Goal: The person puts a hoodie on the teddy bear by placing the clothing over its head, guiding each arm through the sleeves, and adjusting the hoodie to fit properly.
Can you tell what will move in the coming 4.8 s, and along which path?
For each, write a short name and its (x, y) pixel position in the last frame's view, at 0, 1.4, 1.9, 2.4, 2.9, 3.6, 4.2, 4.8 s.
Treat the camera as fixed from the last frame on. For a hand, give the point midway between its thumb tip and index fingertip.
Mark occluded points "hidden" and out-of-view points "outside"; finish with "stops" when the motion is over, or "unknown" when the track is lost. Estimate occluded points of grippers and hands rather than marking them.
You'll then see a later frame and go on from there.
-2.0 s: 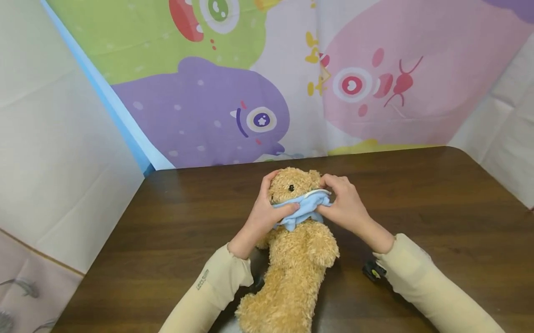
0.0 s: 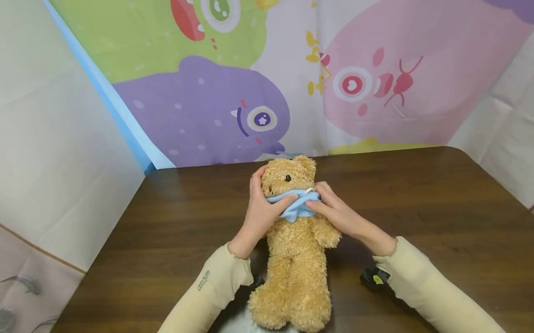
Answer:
tan teddy bear: (295, 239) (321, 236) (310, 232) (306, 224) (305, 221) (303, 222) (308, 223) (310, 223)
light blue toy hoodie: (296, 203) (316, 212) (310, 204) (308, 197) (302, 192) (303, 197) stops
left hand: (279, 177) (291, 205) (286, 197) (290, 208) (287, 204) (284, 210) (277, 212) (278, 212)
right hand: (306, 200) (319, 174) (317, 175) (319, 183) (311, 199) (315, 206) (330, 213) (325, 211)

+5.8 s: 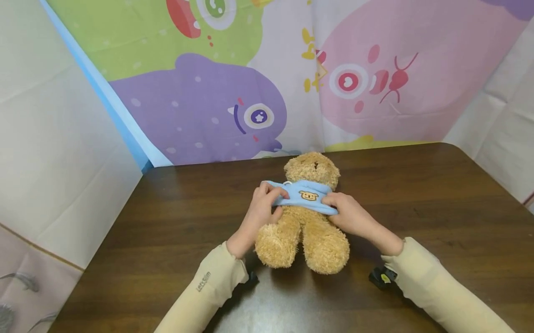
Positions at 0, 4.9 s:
tan teddy bear: (305, 215) (304, 201)
light blue toy hoodie: (305, 196) (299, 186)
right hand: (328, 211) (321, 193)

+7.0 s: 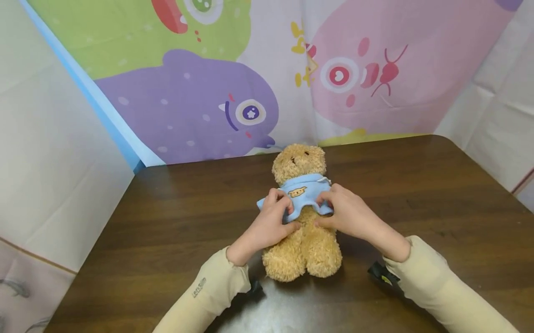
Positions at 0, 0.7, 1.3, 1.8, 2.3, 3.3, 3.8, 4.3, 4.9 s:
tan teddy bear: (302, 212) (303, 214) (310, 211) (315, 216) (314, 218) (315, 221) (318, 222) (321, 237) (316, 227)
light blue toy hoodie: (302, 194) (303, 199) (303, 198) (299, 201) (308, 203) (316, 205) (312, 206) (310, 219) (314, 209)
left hand: (291, 217) (291, 220) (266, 197) (273, 202) (275, 211) (277, 209) (274, 203) (248, 190) (269, 203)
right hand: (312, 212) (321, 219) (318, 206) (293, 206) (286, 211) (280, 219) (290, 220) (299, 233) (288, 219)

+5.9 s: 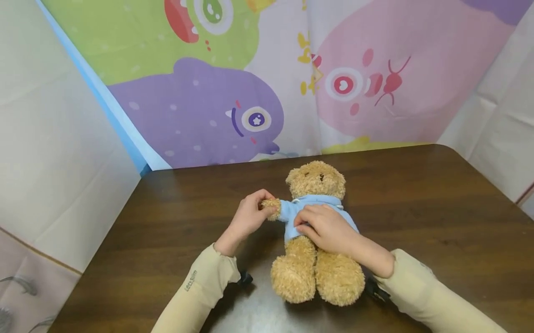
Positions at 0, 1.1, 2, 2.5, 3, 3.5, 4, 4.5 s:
tan teddy bear: (316, 233) (305, 230) (297, 233) (294, 235) (292, 238) stops
left hand: (274, 203) (278, 207) (299, 208) (306, 214) (304, 217) (301, 213) (305, 212) (296, 210)
right hand: (292, 225) (324, 205) (315, 207) (315, 198) (312, 208) (314, 208) (314, 206) (331, 199)

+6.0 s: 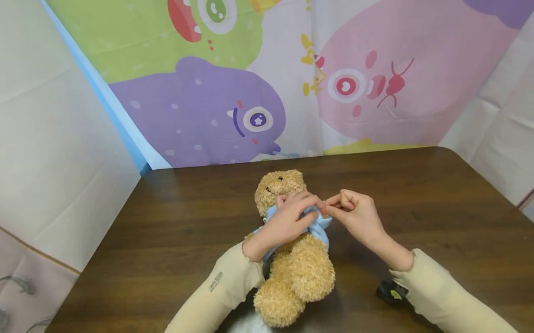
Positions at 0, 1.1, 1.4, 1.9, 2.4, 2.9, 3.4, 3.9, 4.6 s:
tan teddy bear: (294, 246) (296, 248) (297, 247) (297, 249) (300, 243) (304, 240) (303, 217) (301, 226) hidden
light blue toy hoodie: (310, 228) (313, 229) (313, 226) (314, 228) (308, 222) (300, 220) (300, 200) (300, 213) hidden
left hand: (315, 208) (318, 213) (319, 214) (318, 213) (307, 213) (278, 234) (283, 214) (276, 224) unknown
right hand: (331, 207) (335, 205) (321, 203) (320, 206) (329, 198) (313, 219) (314, 210) (320, 225) unknown

